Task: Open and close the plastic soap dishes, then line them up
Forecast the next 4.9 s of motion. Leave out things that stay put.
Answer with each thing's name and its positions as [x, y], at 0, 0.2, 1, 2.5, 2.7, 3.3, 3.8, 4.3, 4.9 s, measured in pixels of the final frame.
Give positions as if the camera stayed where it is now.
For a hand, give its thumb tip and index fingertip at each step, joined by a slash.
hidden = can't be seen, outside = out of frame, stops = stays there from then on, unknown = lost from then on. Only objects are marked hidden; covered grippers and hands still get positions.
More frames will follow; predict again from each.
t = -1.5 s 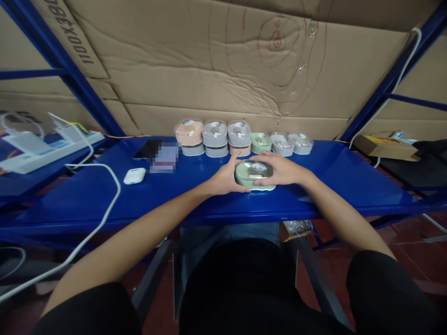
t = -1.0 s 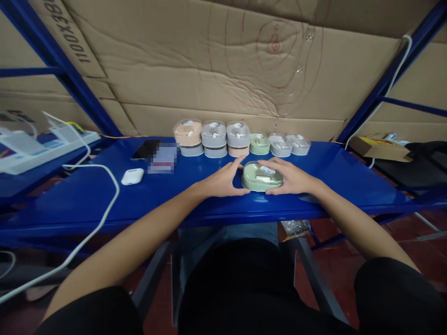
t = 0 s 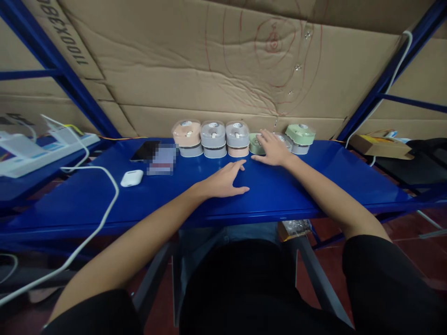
green soap dish: [256, 143] [259, 149] [250, 178] [253, 178] [253, 179] [253, 176] [252, 175] [269, 130] [279, 133]
clear plastic lid: [257, 140] [260, 146] [268, 145] [268, 150] [266, 153] [256, 171] [252, 172] [270, 126] [279, 129]
left hand: [248, 189]/[247, 162] [248, 189]/[247, 161] [246, 194]/[252, 166] [242, 194]/[252, 176] [246, 194]/[254, 170] [249, 194]/[243, 150] [249, 193]/[243, 154] [239, 166]/[233, 145] [242, 174]/[239, 159]
right hand: [252, 157]/[255, 136] [250, 158]/[256, 146] [265, 158]/[260, 142] [263, 165]/[263, 144] [260, 170]/[255, 146] [258, 189]/[243, 164] [253, 191]/[237, 165] [262, 143]/[271, 122] [267, 137]/[283, 125]

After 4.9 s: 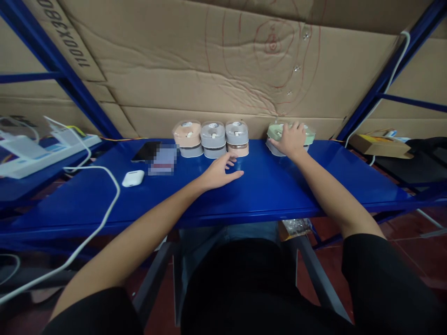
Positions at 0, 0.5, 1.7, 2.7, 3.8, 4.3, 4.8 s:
gray soap dish: [237, 132] [237, 132] [237, 136] [250, 172] [241, 158] [250, 178] [251, 178]
clear plastic lid: [237, 128] [237, 128] [237, 132] [252, 160] [270, 159] stops
left hand: [242, 174]/[239, 159] [241, 174]/[239, 161] [238, 167]/[237, 159] [247, 191]/[245, 152] [239, 167]/[236, 164] [245, 192]/[245, 178] [243, 193]/[249, 178]
right hand: [266, 138]/[282, 125] [277, 151]/[277, 127] [244, 149]/[238, 132] [250, 175]/[243, 154] [267, 172]/[269, 156] stops

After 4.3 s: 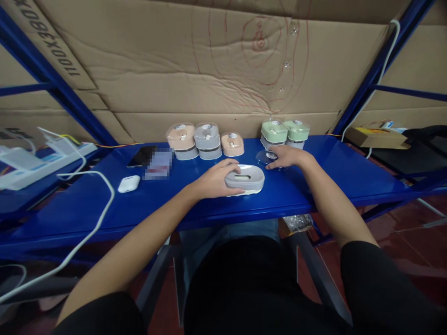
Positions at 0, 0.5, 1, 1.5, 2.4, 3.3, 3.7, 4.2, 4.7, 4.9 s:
gray soap dish: [245, 178] [246, 177] [247, 175] [244, 173] [257, 156] [252, 142] stops
peach soap dish: [232, 144] [232, 144] [232, 144] [232, 144] [233, 143] [236, 174] [240, 178] [222, 160] [237, 174] [240, 181]
clear plastic lid: [267, 157] [267, 157] [248, 166] [243, 169] [258, 153] [252, 138] hidden hidden hidden hidden
clear plastic lid: [232, 140] [232, 140] [232, 140] [232, 140] [233, 139] [237, 171] [259, 150] [264, 157] stops
left hand: [242, 192]/[241, 178] [240, 192]/[246, 178] [244, 191]/[239, 154] [244, 188]/[236, 151] [243, 163]/[242, 144] [236, 190]/[235, 158] [232, 191]/[237, 172] [220, 169]/[218, 168] [230, 183]/[229, 177] [232, 195]/[237, 182]
right hand: [267, 169]/[267, 156] [266, 169]/[267, 155] [252, 176]/[243, 151] [245, 184]/[233, 160] [253, 166]/[264, 148] [237, 191]/[226, 161] [251, 161]/[254, 149] [259, 169]/[266, 154] stops

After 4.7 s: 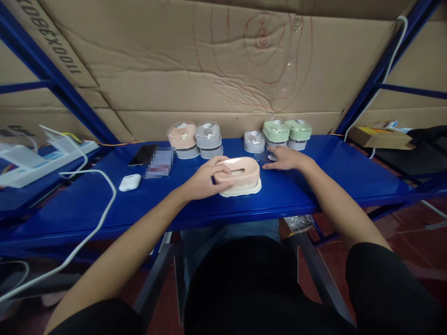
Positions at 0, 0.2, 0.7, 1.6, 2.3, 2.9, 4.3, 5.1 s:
peach soap dish: [238, 173] [241, 181] [242, 180] [237, 173] [257, 129] stops
gray soap dish: [208, 134] [208, 134] [208, 134] [208, 134] [208, 134] [212, 135] [241, 175] [235, 163]
clear plastic lid: [267, 157] [267, 158] [253, 154] [237, 169] [257, 124] [256, 126] hidden hidden
clear plastic lid: hidden hidden hidden [208, 130] [208, 130] [211, 131] [262, 145] [267, 153]
left hand: [231, 183]/[230, 177] [234, 195]/[238, 182] [239, 196]/[237, 162] [236, 187]/[229, 158] [264, 129]/[244, 124] [230, 143]/[216, 122] [239, 188]/[241, 163] [230, 171]/[230, 170]
right hand: [262, 169]/[265, 153] [262, 169]/[265, 153] [251, 171]/[246, 146] [241, 178]/[233, 155] [297, 114]/[281, 120] [293, 115]/[279, 128] [254, 161]/[252, 139] [261, 164]/[263, 152]

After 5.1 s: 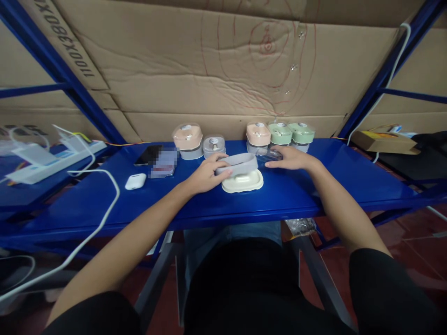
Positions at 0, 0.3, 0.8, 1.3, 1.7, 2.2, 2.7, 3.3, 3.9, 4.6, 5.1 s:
gray soap dish: [237, 165] [245, 175] [244, 177] [241, 175] [238, 171] [238, 151] [236, 144] stops
gray soap dish: [214, 146] [214, 146] [214, 146] [214, 146] [214, 146] [214, 146] [215, 144] [227, 169] [243, 174] [227, 162] [246, 174]
clear plastic lid: [269, 155] [269, 155] [258, 155] [244, 172] [240, 168] [237, 147] [235, 140] [235, 140] [235, 140] hidden hidden
clear plastic lid: hidden hidden hidden [214, 143] [214, 143] [214, 143] [219, 153] [226, 167] [262, 152] [271, 162] [272, 161]
left hand: [232, 172]/[232, 171] [240, 190]/[243, 176] [244, 192]/[237, 157] [244, 193]/[238, 160] [241, 187]/[229, 161] [243, 158]/[233, 152] [227, 151]/[225, 140] [232, 183]/[228, 161] [241, 190]/[244, 166] [227, 170]/[222, 168] [243, 188]/[241, 178]
right hand: [263, 166]/[265, 155] [262, 164]/[264, 152] [255, 172]/[252, 148] [244, 193]/[235, 162] [246, 178]/[241, 155] [262, 146]/[258, 155] [260, 149]/[261, 158] [252, 168]/[249, 152] [256, 167]/[256, 143] [269, 176]/[264, 155] [269, 175]/[264, 154]

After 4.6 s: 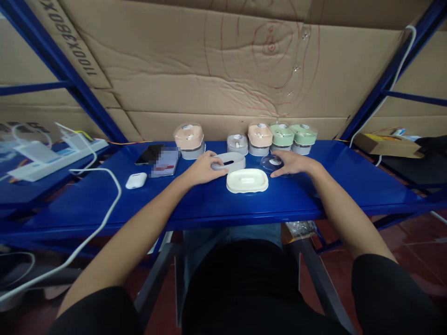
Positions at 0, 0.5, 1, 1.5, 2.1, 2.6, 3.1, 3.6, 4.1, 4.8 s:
gray soap dish: [228, 163] [248, 176] [248, 178] [248, 175] [247, 175] [225, 129] [238, 135] stops
peach soap dish: [189, 136] [189, 136] [189, 136] [189, 136] [189, 136] [189, 136] [189, 136] [192, 136] [242, 162] [248, 177]
clear plastic lid: [272, 163] [273, 162] [272, 155] [247, 171] [246, 171] [225, 125] [238, 130] [237, 130] hidden hidden
clear plastic lid: hidden hidden hidden hidden hidden [188, 132] [188, 132] [192, 132] [242, 157] [270, 149]
left hand: [229, 171]/[223, 169] [244, 189]/[242, 179] [247, 194]/[245, 162] [247, 196]/[241, 153] [246, 193]/[244, 163] [233, 137]/[213, 128] [243, 131]/[227, 129] [205, 142]/[180, 128] [233, 176]/[240, 146] [245, 189]/[251, 174]
right hand: [271, 177]/[265, 156] [270, 176]/[265, 155] [266, 170]/[264, 146] [248, 189]/[236, 157] [246, 189]/[235, 162] [286, 130]/[272, 135] [279, 134]/[271, 145] [277, 134]/[272, 147] [260, 163]/[257, 141] [262, 158]/[263, 146]

